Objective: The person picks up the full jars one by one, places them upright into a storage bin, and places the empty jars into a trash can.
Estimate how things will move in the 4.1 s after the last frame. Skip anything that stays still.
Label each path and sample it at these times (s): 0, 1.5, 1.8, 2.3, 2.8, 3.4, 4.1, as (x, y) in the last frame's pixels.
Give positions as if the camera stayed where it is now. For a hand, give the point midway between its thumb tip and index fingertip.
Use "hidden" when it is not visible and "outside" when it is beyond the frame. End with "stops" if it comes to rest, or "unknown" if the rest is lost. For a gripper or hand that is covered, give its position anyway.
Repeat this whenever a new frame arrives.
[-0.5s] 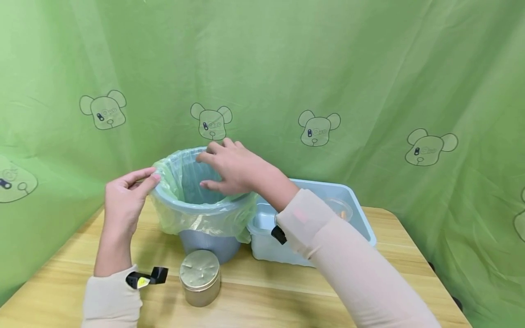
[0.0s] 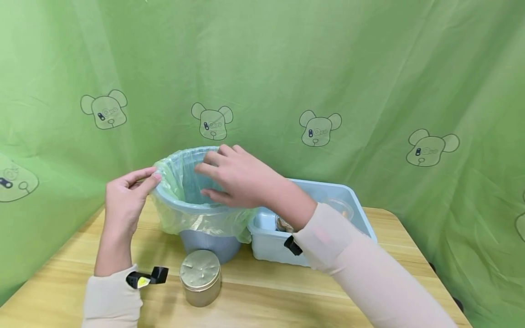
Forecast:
empty clear jar with gold lid: (201, 278) (201, 278) (201, 278) (200, 280) (200, 280) (202, 286) (209, 289)
right hand: (214, 183) (208, 260) (208, 273) (202, 282) (200, 282) (202, 291) (213, 297)

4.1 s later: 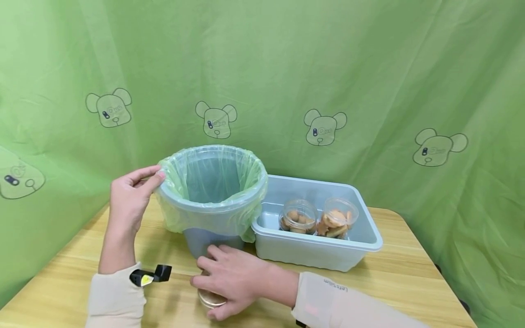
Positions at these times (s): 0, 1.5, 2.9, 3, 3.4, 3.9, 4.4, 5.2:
empty clear jar with gold lid: (213, 288) (200, 272) (186, 185) (189, 182) (203, 174) (212, 170) (214, 176) (213, 195)
right hand: (217, 296) (201, 283) (181, 187) (183, 180) (199, 164) (211, 164) (216, 174) (216, 177)

